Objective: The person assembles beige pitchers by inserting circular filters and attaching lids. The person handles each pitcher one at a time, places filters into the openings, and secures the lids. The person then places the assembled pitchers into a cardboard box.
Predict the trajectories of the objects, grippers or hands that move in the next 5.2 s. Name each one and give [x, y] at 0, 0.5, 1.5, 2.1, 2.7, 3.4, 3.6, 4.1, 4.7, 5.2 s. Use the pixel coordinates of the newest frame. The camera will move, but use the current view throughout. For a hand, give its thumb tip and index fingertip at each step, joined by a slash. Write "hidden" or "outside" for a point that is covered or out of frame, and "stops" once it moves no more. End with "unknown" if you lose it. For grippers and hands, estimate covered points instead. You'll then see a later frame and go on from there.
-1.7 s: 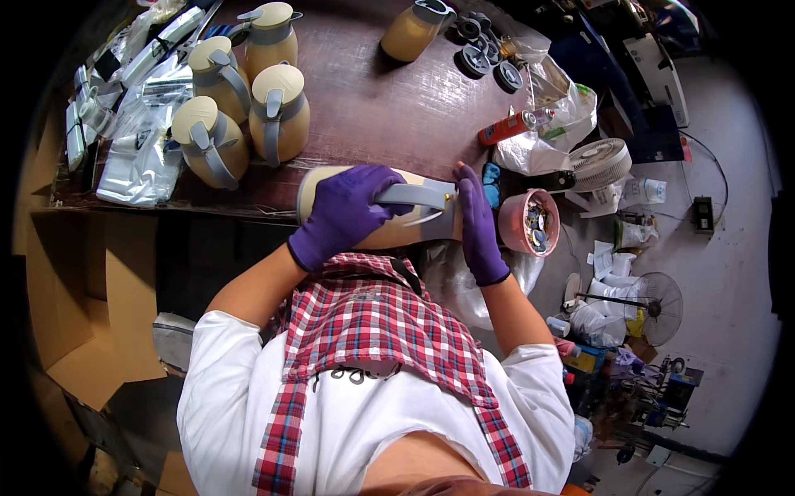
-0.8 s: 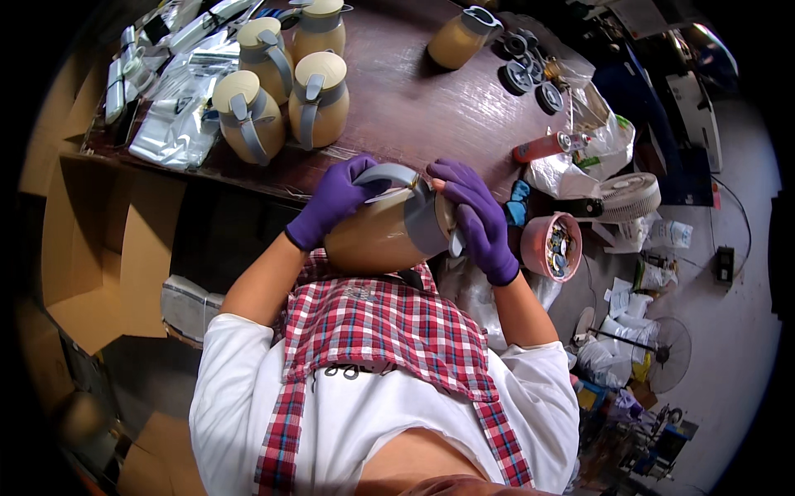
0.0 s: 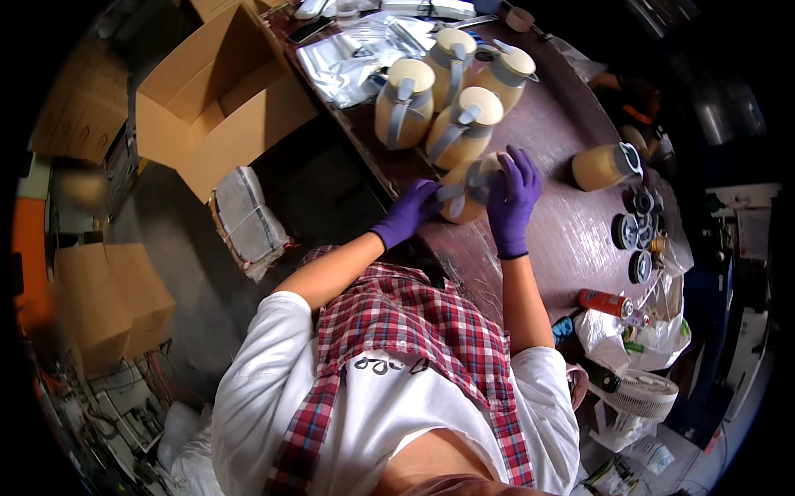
clear plastic bag: [352, 60] [352, 60] [343, 48] [359, 54] [335, 32] [359, 54] [359, 55] [360, 57] [355, 52] [322, 38]
left hand: [439, 210]/[441, 190] [383, 192]/[391, 187] [305, 134]/[313, 128] [313, 74]/[317, 72] [288, 93]/[294, 89] [310, 75]/[311, 70] [320, 80]/[321, 76] [320, 81]/[319, 80] [323, 70]/[321, 68] [303, 47]/[301, 33]
right hand: [503, 173]/[504, 154] [405, 175]/[411, 164] [373, 36]/[394, 30] [396, 49]/[398, 51] [342, 38]/[340, 30] [330, 85]/[337, 87] [340, 79]/[340, 83] [335, 81]/[339, 85] [341, 74]/[341, 77] [361, 38]/[356, 41]

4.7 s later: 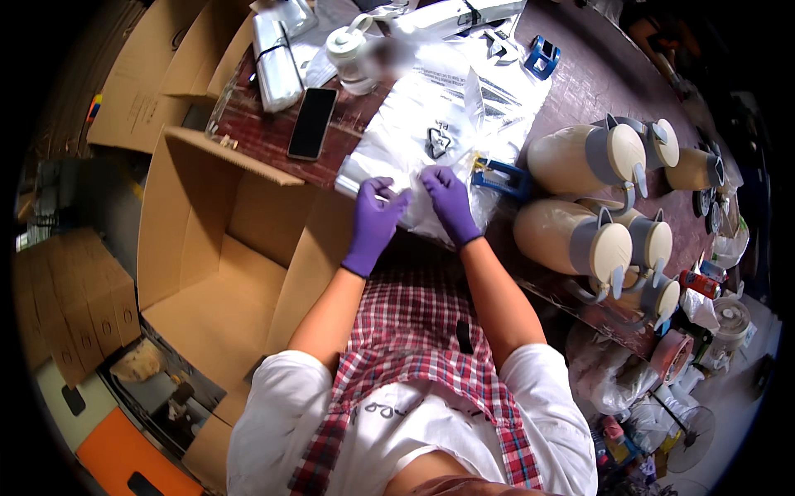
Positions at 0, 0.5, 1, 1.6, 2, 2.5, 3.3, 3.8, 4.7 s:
beige pitcher with grey handle: [571, 239] [571, 239] [571, 239] [571, 239] [571, 239] [571, 239] [584, 249] [307, 250] [293, 213]
clear plastic bag: [429, 139] [403, 168] [385, 350] [416, 379] [560, 273] [559, 231] [591, 246] [299, 250] [290, 217]
left hand: [406, 193]/[392, 184] [355, 176]/[337, 156] [354, 325]/[354, 281] [434, 370]/[437, 350] [611, 202]/[614, 194] [572, 207]/[584, 201] [524, 252]/[532, 225] [301, 289]/[299, 278] [293, 240]/[292, 235]
right hand: [424, 178]/[422, 179] [484, 158]/[470, 159] [368, 362]/[378, 375] [527, 365]/[524, 355] [616, 316]/[616, 305] [608, 262]/[611, 256] [569, 272]/[575, 266] [358, 302]/[343, 298] [390, 113]/[406, 86]

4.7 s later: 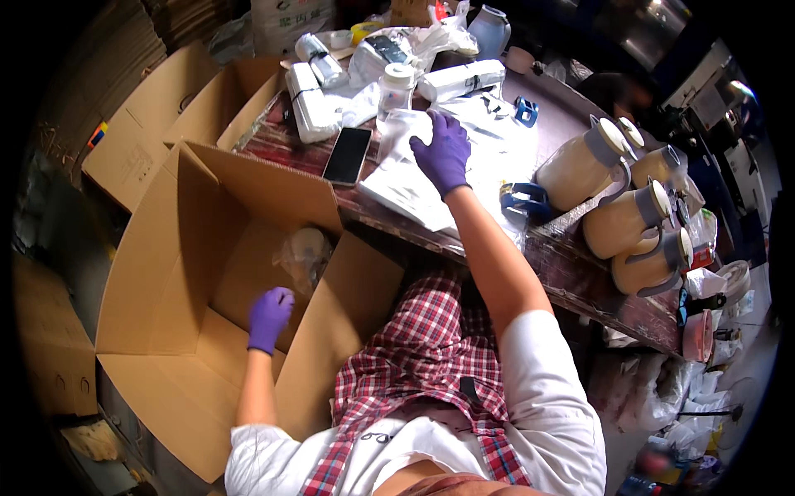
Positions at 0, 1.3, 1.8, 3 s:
clear plastic bag: [447, 167] [474, 171] [502, 218] [616, 254]
left hand: [299, 299]/[296, 295] [474, 205]/[479, 196] [456, 212]/[457, 201] [650, 263]/[657, 264]
right hand: [419, 148]/[433, 125] [507, 238]/[514, 215] [590, 261]/[584, 260] [697, 253]/[701, 241]

